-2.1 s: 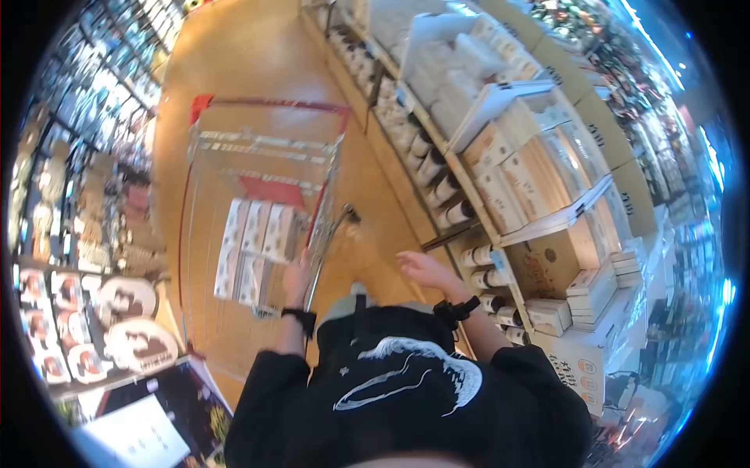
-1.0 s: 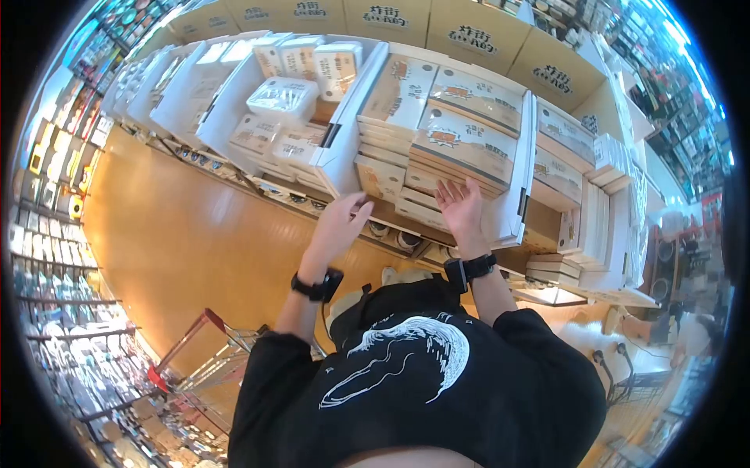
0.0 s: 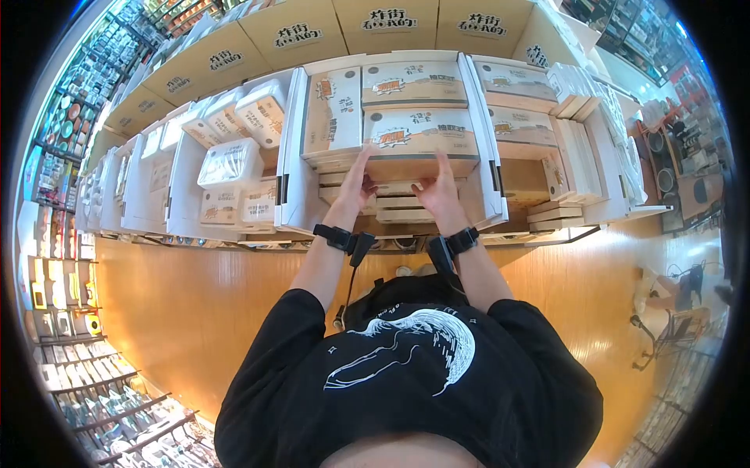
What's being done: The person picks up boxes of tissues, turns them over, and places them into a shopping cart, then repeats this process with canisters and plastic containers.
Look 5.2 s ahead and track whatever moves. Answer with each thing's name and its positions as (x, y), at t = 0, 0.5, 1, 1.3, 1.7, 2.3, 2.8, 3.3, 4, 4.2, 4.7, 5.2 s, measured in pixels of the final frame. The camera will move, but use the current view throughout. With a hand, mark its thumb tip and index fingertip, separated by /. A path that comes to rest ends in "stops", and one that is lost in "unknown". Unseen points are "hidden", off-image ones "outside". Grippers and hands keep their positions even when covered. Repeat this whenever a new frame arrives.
white and tan tissue boxes: (418, 133) (419, 131) (418, 141) (421, 161) (421, 181) (424, 206) (436, 224) (512, 204) (470, 187) (425, 219) (395, 231) (403, 233)
white and tan tissue boxes: (418, 166) (420, 167) (421, 176) (422, 195) (419, 216) (416, 217) (378, 206) (360, 204) (352, 199) (323, 196) (333, 169) (346, 171)
left hand: (368, 150)/(375, 162) (372, 153)/(375, 159) (353, 143)/(370, 161) (359, 146)/(376, 161) (365, 154)/(377, 161) (362, 189)/(384, 190) (368, 225)/(368, 201) (332, 232)/(331, 209) (330, 224)/(329, 206) (326, 234)/(325, 214) (324, 255)/(313, 228) (331, 254)/(317, 230)
right hand: (441, 149)/(430, 157) (432, 149)/(428, 154) (434, 156)/(429, 163) (437, 181)/(433, 184) (437, 203)/(433, 204) (452, 225)/(447, 208) (466, 219)/(451, 205) (499, 191)/(477, 197) (473, 179)/(445, 238) (435, 203)/(385, 251) (402, 221)/(370, 278) (410, 222)/(380, 274)

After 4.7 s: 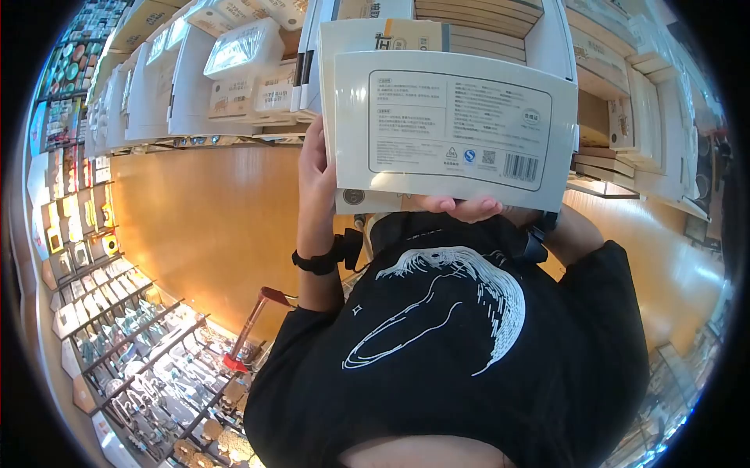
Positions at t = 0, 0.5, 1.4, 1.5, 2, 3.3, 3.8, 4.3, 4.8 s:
white and tan tissue boxes: (455, 129) (460, 134) (502, 128) (532, 121) (451, 127) (563, 102) (553, 101) (454, 133) (448, 146)
white and tan tissue boxes: (375, 41) (391, 47) (382, 130) (388, 124) (379, 126) (381, 103) (385, 108) (386, 107) (399, 130)
left hand: (352, 149)/(340, 114) (360, 149)/(345, 117) (364, 153)/(347, 119) (362, 152)/(347, 122) (385, 150)/(360, 119) (342, 131)/(351, 117) (350, 129)/(354, 113) (383, 144)/(374, 122) (390, 161)/(389, 137)
right hand: (463, 118)/(413, 186) (469, 122)/(425, 183) (509, 102)/(451, 148) (545, 90)/(469, 107) (498, 100)/(483, 93) (534, 98)/(470, 87) (533, 90)/(470, 85) (485, 117)/(476, 102) (466, 127)/(453, 124)

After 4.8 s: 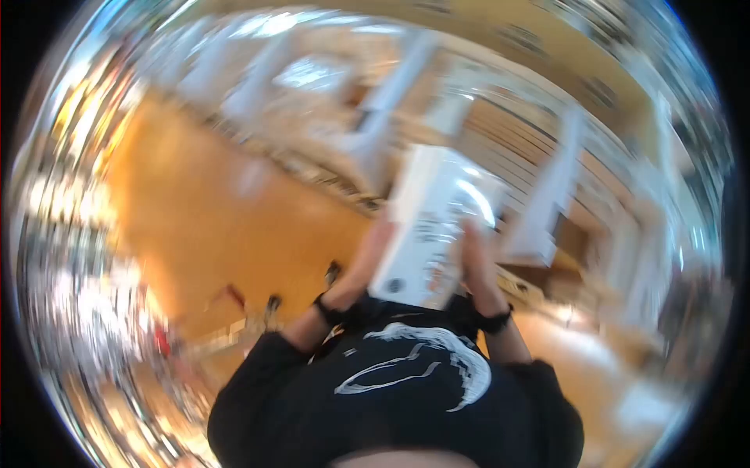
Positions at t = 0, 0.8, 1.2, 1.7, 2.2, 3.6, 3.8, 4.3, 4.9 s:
white and tan tissue boxes: (443, 232) (316, 396) (302, 448) (305, 441) (315, 434) (315, 427) (314, 431) (314, 434) (315, 424)
white and tan tissue boxes: (410, 205) (304, 365) (316, 432) (326, 440) (334, 433) (323, 419) stops
left hand: (395, 224)/(401, 207) (338, 398)/(305, 377) (316, 454)/(307, 435) (307, 456)/(313, 444) (320, 442)/(323, 436) (330, 408)/(327, 407) (328, 415)/(327, 413) (326, 419)/(325, 417) (320, 425)/(322, 428)
right hand: (462, 222)/(453, 217) (333, 333)/(329, 330) (295, 414)/(290, 399) (272, 402)/(274, 398) (281, 437)/(285, 434) (326, 431)/(328, 425) (324, 432)/(325, 426) (322, 435)/(320, 431) (316, 425)/(313, 419)

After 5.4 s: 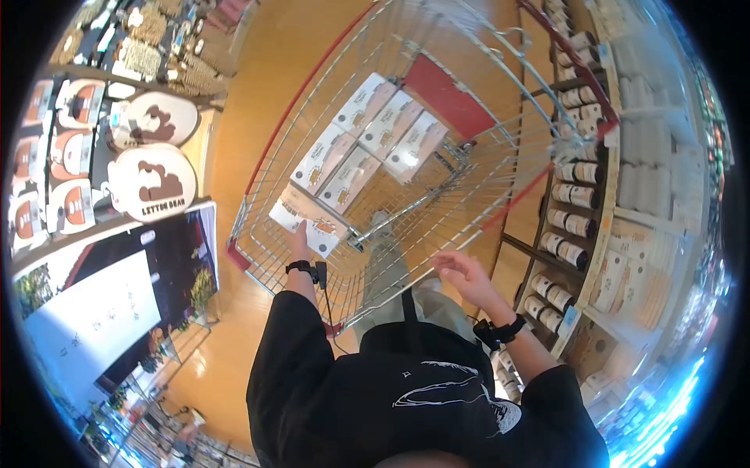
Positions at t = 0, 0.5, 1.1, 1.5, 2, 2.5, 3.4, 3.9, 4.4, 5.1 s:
pair of white and tan tissue boxes: hidden hidden (638, 340) (623, 296) (638, 298) (671, 323) (678, 329) (686, 317) (673, 319) (677, 279)
left hand: (304, 222)/(297, 219) (467, 242)/(461, 226) (657, 308)/(660, 302) (615, 291)/(621, 296) (629, 293)/(636, 298) (672, 314)/(680, 318) (691, 301)/(691, 293) (704, 263)/(700, 259) (686, 284)/(684, 278) (663, 311)/(660, 273)
right hand: (443, 272)/(437, 257) (531, 365)/(532, 353) (559, 373)/(561, 364) (598, 329)/(597, 321) (593, 331)/(591, 325) (663, 343)/(663, 320) (666, 336)/(665, 335) (663, 339)/(665, 338) (656, 326)/(660, 324) (665, 274)/(660, 252)

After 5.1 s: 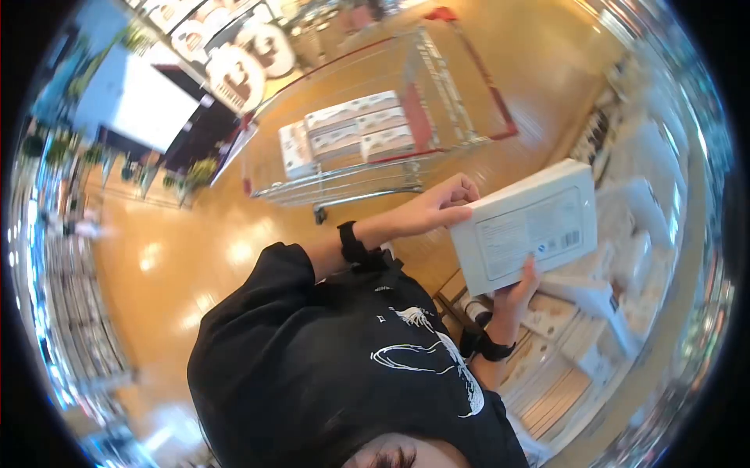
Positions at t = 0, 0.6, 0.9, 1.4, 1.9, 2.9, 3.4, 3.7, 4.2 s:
metal shopping cart with red trim: (363, 123) (363, 123) (363, 123) (363, 123) (363, 123) (322, 131) (325, 118) (332, 111) (531, 48)
pair of white and tan tissue boxes: (525, 227) (286, 107) (263, 136) (270, 142) (274, 143) (273, 151) stops
left hand: (471, 218)/(482, 191) (286, 127)/(274, 119) (267, 147)/(257, 147) (273, 153)/(266, 138) (278, 151)/(270, 134) (279, 180)/(276, 180) (303, 201)/(305, 200) (327, 166)/(328, 170) (362, 200)/(357, 198)
right hand: (531, 260)/(532, 241) (307, 125)/(316, 115) (287, 129)/(292, 126) (293, 135)/(298, 135) (294, 143)/(298, 143) (318, 185)/(314, 181) (324, 186)/(313, 180) (346, 170)/(343, 160) (388, 242)/(399, 235)

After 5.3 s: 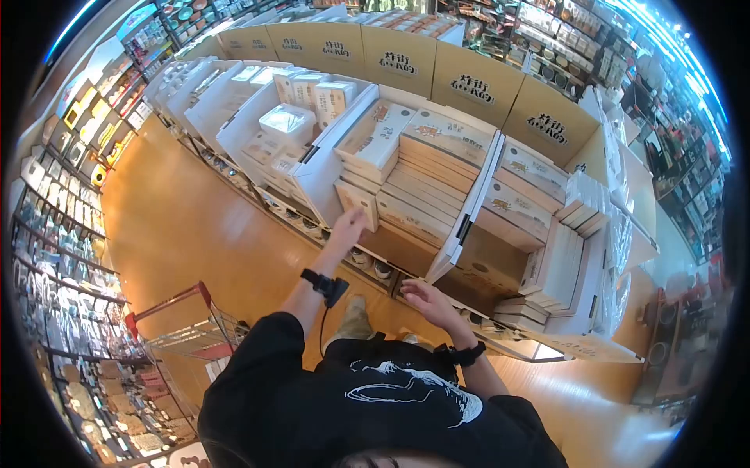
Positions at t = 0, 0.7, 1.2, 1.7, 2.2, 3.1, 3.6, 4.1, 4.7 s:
white and tan tissue boxes: (377, 135) (372, 126) (369, 125) (363, 118) (369, 116) (359, 131) (358, 160) (398, 154) (311, 152)
white and tan tissue boxes: (368, 170) (362, 162) (359, 162) (356, 153) (355, 153) (337, 137) (329, 153) (308, 153) (277, 158)
left hand: (365, 218)/(364, 211) (355, 162)/(356, 162) (351, 167)/(355, 167) (354, 154)/(357, 154) (338, 162)/(350, 165) (306, 157)/(332, 156) (332, 174)/(339, 168) (292, 171)/(294, 164) (286, 183)/(292, 175)
right hand: (409, 296)/(404, 284) (387, 156)/(384, 165) (384, 150)/(381, 159) (381, 142)/(378, 150) (376, 144)/(382, 143) (380, 182)/(382, 173) (381, 216)/(385, 196) (419, 198)/(422, 186) (359, 170)/(364, 162)

